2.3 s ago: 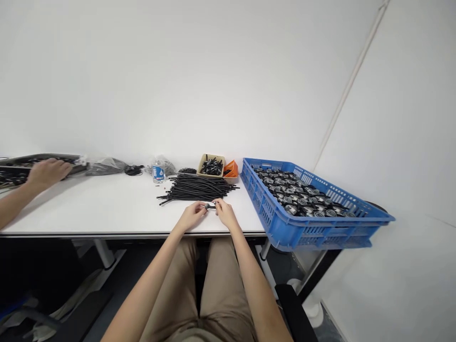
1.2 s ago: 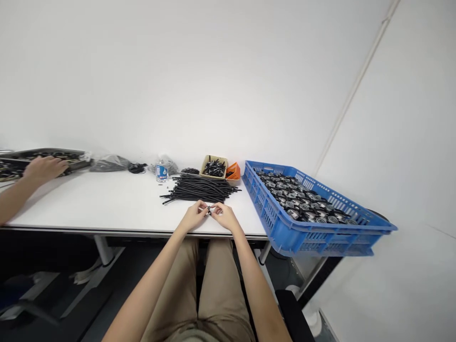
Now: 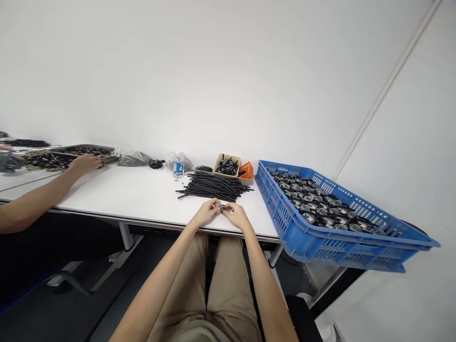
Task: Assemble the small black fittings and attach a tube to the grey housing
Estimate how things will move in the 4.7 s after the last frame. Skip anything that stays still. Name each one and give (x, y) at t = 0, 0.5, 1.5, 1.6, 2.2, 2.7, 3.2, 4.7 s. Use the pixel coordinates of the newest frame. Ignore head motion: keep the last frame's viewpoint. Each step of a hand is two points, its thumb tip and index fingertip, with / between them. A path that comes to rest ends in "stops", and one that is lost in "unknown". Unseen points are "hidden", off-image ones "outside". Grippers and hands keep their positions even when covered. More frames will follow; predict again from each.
left hand: (221, 209)/(221, 208) (223, 209)/(221, 208) (215, 213)/(223, 205) (216, 212)/(223, 205) (215, 206)/(219, 205) (219, 207)/(223, 205) (214, 211)/(221, 205) (217, 205)/(219, 199)
right hand: (223, 212)/(221, 210) (225, 211)/(223, 206) (230, 207)/(225, 201) (230, 206)/(226, 201) (226, 212)/(221, 206) stops

